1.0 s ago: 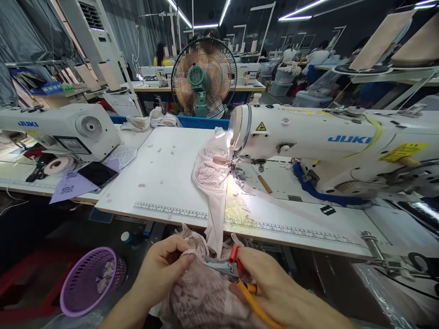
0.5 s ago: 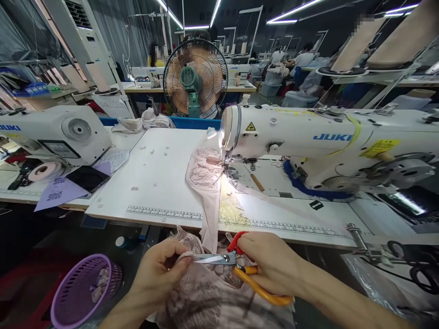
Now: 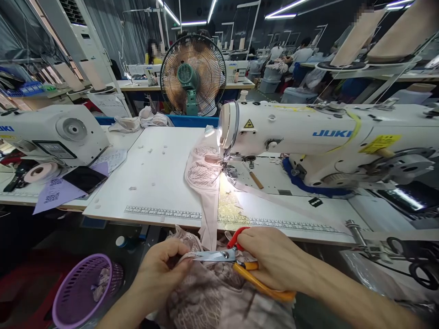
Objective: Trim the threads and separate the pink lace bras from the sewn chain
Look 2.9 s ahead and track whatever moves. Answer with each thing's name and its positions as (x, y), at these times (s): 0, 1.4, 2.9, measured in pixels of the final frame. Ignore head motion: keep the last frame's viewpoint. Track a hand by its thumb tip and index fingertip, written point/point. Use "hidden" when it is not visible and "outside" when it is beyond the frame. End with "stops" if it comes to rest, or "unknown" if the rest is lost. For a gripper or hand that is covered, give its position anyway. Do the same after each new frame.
scissors with red and orange handles: (237, 258) (240, 264) (242, 266)
left hand: (192, 255)/(187, 267) (212, 263)/(193, 268) (210, 267)/(197, 269)
right hand: (240, 263)/(247, 261) (242, 270)/(254, 270) (236, 284)/(257, 274)

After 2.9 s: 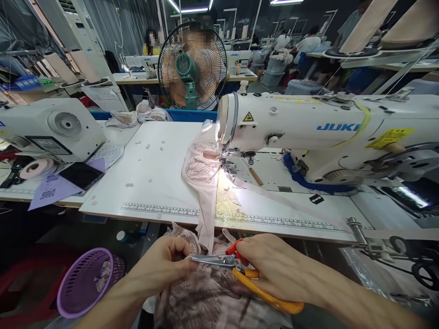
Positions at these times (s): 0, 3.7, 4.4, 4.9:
scissors with red and orange handles: (238, 264) (297, 294) (270, 208) (268, 206)
pink lace bra piece: (202, 294) outside (192, 275) (183, 275)
right hand: (231, 282)/(253, 273) (276, 296)/(282, 301) (264, 216)/(284, 223) unknown

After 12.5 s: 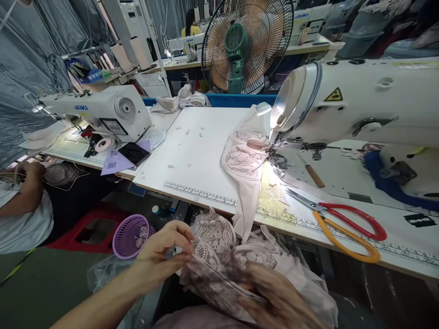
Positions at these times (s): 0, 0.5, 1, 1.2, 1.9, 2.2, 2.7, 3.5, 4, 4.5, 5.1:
pink lace bra piece: (219, 281) (218, 280) (218, 280) (216, 283) (224, 267) (223, 271) (223, 273) (225, 274) (222, 264) (246, 276) (247, 278)
left hand: (191, 253)/(191, 261) (182, 255)/(189, 263) (186, 253)/(195, 245) (186, 255)/(192, 258) (210, 232)/(203, 236) (212, 245)/(203, 238) (202, 252)/(206, 242) (212, 243)/(203, 239) (205, 228)/(196, 231) (232, 272)/(247, 263) (230, 252)/(232, 261)

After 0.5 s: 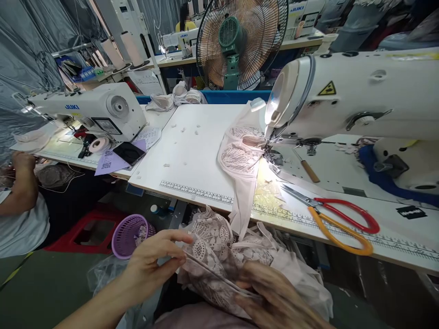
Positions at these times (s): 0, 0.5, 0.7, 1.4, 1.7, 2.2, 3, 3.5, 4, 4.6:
pink lace bra piece: (214, 279) (214, 279) (212, 282) (220, 265) (220, 270) (219, 272) (221, 273) (217, 263) (242, 274) (243, 276)
left hand: (178, 255)/(184, 264) (182, 253)/(190, 245) (182, 255)/(188, 258) (205, 231)/(199, 235) (207, 244)/(199, 238) (198, 251)/(203, 241) (207, 242)/(199, 238) (200, 228)/(191, 231) (228, 270)/(243, 260) (226, 250)/(228, 259)

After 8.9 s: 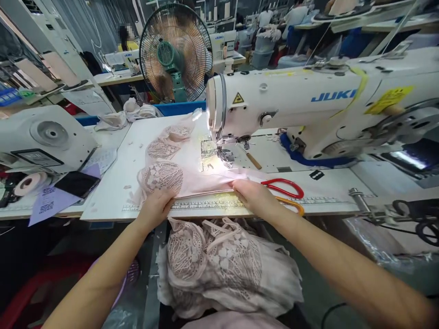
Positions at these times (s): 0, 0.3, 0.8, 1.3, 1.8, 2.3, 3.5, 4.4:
pink lace bra piece: (185, 182) (186, 182) (190, 180) (192, 181) (196, 181) (193, 180) (191, 179) (188, 179)
left hand: (172, 198)/(177, 198) (175, 197)/(178, 198) (176, 200)/(182, 200) (176, 201)/(186, 202) (176, 202)/(186, 205) (170, 203)/(186, 201) (171, 198)/(181, 200) (172, 195)/(182, 193)
right hand: (238, 190)/(232, 193) (244, 192)/(234, 193) (249, 192)/(238, 192) (251, 194)/(241, 194) unknown

